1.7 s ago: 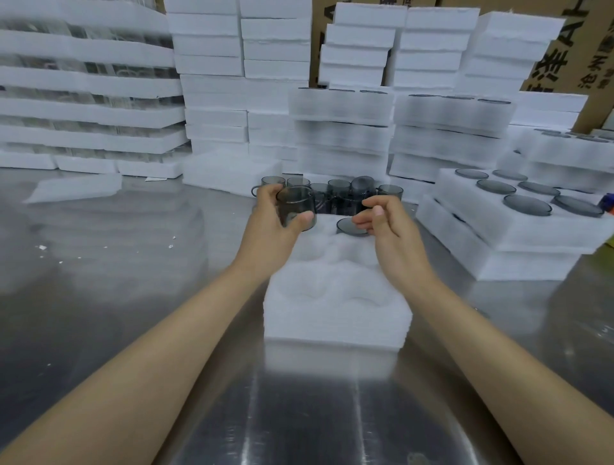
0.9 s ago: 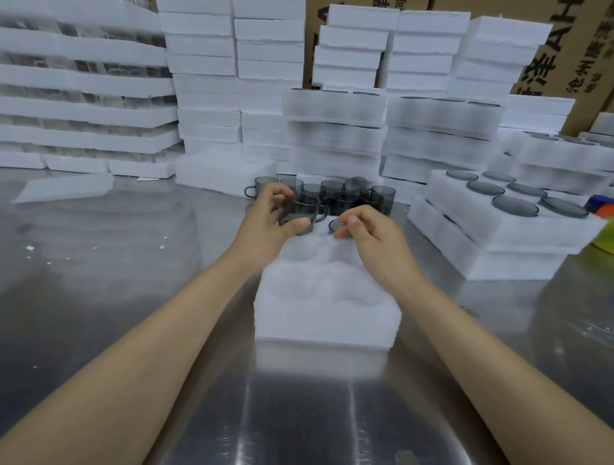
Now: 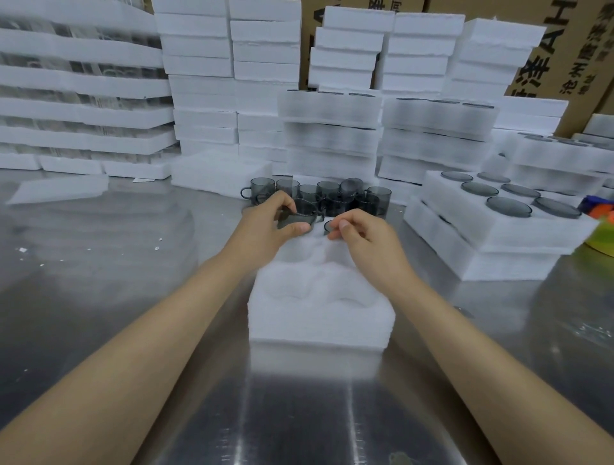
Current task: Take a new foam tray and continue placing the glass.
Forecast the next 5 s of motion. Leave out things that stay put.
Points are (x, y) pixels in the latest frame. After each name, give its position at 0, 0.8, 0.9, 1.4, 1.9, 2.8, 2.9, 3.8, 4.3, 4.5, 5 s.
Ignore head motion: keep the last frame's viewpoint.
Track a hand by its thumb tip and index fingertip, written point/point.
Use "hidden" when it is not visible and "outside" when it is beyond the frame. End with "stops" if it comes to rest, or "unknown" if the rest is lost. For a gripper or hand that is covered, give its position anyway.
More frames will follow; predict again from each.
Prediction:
white foam tray: (320, 286) (320, 286) (320, 286) (320, 286) (320, 286) (333, 282) stops
smoky glass mug: hidden (366, 207) (366, 207) (366, 206) (381, 211) (357, 204) (353, 206) (345, 229) (339, 242) (333, 246) (345, 243)
left hand: (308, 226)/(292, 216) (311, 236)/(315, 221) (312, 236)/(315, 225) (312, 243)/(313, 225) (306, 240)/(300, 242) (295, 229)/(293, 235) stops
right hand: (344, 220)/(329, 226) (387, 220)/(373, 212) (392, 220)/(379, 207) (372, 217)/(372, 205) (387, 224)/(389, 218) (349, 226)/(362, 185) (346, 230)/(364, 175) (333, 238)/(333, 223) (318, 246)/(315, 217) (320, 254)/(315, 224) (384, 221)/(381, 209)

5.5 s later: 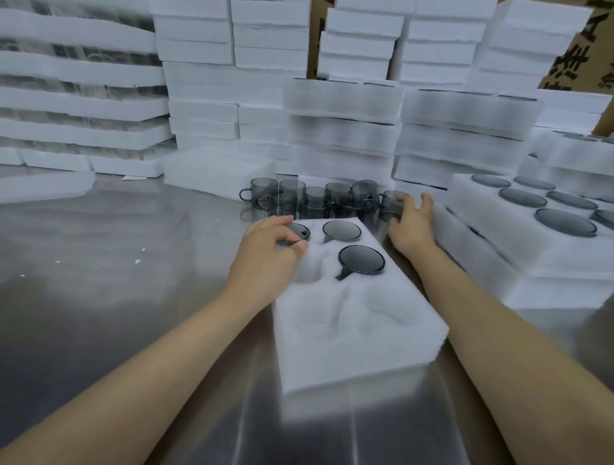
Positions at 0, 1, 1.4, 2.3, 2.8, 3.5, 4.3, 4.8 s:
white foam tray: (353, 305) (348, 296) (345, 300) (345, 300) (345, 300) (345, 300) (327, 293) (321, 293)
smoky glass mug: (296, 232) (285, 234) (271, 277) stops
smoky glass mug: (342, 230) (329, 228) (277, 238) stops
smoky glass mug: (361, 260) (354, 253) (351, 252) (351, 252) (351, 252) (351, 252) (321, 244) (319, 240)
smoky glass mug: (393, 205) (447, 233) (439, 214) (406, 282) (389, 284) (391, 295) (373, 248) (370, 244)
left hand: (301, 241)/(305, 251) (290, 235)/(297, 245) (288, 232)/(294, 237) (285, 232)/(293, 229) (286, 232)/(294, 231) (275, 229)/(286, 234) (296, 225)/(267, 258) (287, 237)/(291, 222)
right hand: (396, 219)/(400, 200) (401, 240)/(422, 245) (408, 221)/(442, 193) (383, 292)/(366, 250) (376, 256)/(350, 232) (363, 297)/(348, 244) (395, 234)/(380, 222) (363, 220)/(370, 202)

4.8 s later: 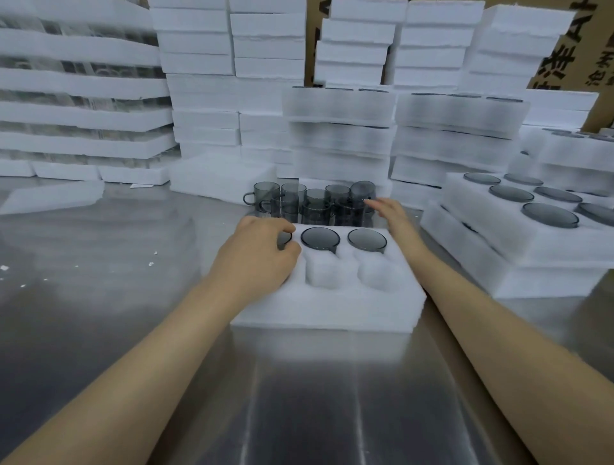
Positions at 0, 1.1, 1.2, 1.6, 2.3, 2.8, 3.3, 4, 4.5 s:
smoky glass mug: (363, 196) (422, 196) (418, 177) (335, 241) (328, 262) (324, 266) (324, 272) (328, 272) (330, 274)
left hand: (291, 237)/(295, 223) (260, 245)/(294, 234) (258, 245)/(292, 233) (257, 247)/(291, 228) (263, 235)/(290, 229) (273, 236)/(308, 237) (271, 252)/(311, 252) (306, 252)/(311, 259) (348, 265)/(347, 233)
right hand: (362, 219)/(368, 202) (410, 218)/(427, 217) (401, 203)/(423, 205) (335, 250)/(364, 249) (321, 275)/(319, 221) (317, 277)/(310, 226) (318, 313)/(313, 238) (405, 218)/(393, 213) (336, 219)/(328, 199)

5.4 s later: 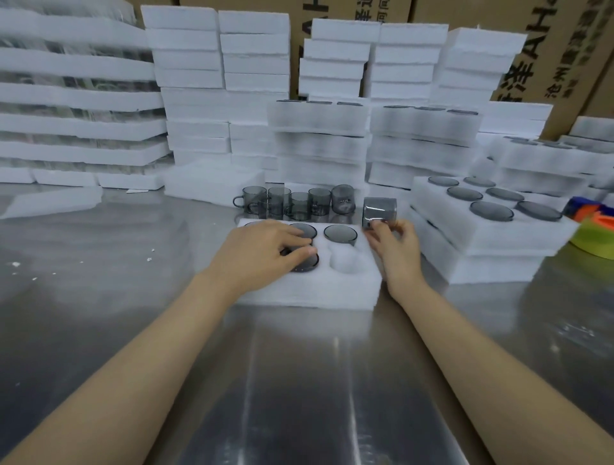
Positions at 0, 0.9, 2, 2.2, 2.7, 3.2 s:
white foam tray: (305, 270) (305, 270) (305, 270) (305, 270) (324, 263) (363, 256)
smoky glass mug: (251, 261) (251, 261) (251, 261) (251, 261) (281, 238) (323, 218)
smoky glass mug: (253, 226) (253, 226) (253, 226) (253, 226) (303, 219) (359, 214)
smoky glass mug: (303, 231) (303, 231) (303, 231) (303, 231) (340, 229) (376, 230)
smoky glass mug: (340, 234) (340, 234) (340, 234) (340, 234) (382, 237) hidden
smoky glass mug: (303, 259) (303, 259) (303, 259) (303, 259) (323, 251) (338, 236)
smoky glass mug: (379, 213) (345, 240) (340, 260) (333, 263) (354, 262) (352, 257)
left hand: (313, 242)/(308, 244) (320, 258)/(316, 253) (242, 203)/(250, 224) (240, 214)/(260, 232) (242, 209)/(273, 225) (304, 241)/(327, 259)
right hand: (372, 222)/(380, 227) (330, 239)/(353, 220) (315, 258)/(312, 221) (300, 282)/(306, 231) (312, 281)/(335, 239) (331, 266)/(348, 239)

